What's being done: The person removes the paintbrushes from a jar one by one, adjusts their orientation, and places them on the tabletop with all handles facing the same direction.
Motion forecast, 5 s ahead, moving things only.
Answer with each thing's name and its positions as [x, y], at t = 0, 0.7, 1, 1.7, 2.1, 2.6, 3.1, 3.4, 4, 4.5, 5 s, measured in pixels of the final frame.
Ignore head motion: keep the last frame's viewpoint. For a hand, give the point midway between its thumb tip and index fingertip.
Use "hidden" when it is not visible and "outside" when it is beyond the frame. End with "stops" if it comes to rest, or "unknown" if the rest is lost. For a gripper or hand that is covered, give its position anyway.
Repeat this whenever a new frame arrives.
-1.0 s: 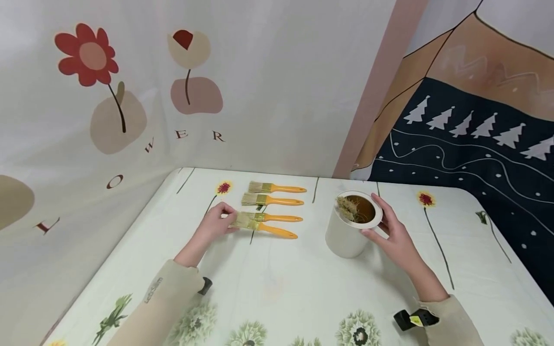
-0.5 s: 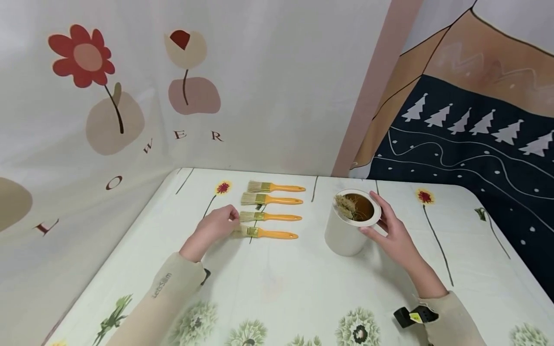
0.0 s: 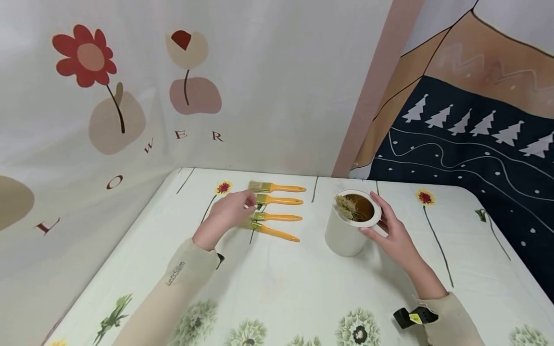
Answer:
orange-handled paintbrush: hidden hidden hidden hidden [348, 208] [345, 208] [333, 205] [297, 192] [261, 245] [261, 249] [257, 249]
left hand: [246, 210] [242, 236] [240, 235] [314, 206] [339, 214] [337, 209] [316, 189] [270, 174] [226, 239] [220, 245] [230, 215]

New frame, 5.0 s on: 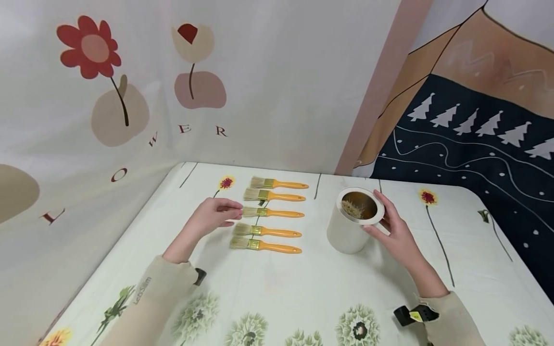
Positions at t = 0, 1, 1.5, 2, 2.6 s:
left hand: [233, 211] [316, 192] [341, 205] [340, 202] [331, 190]

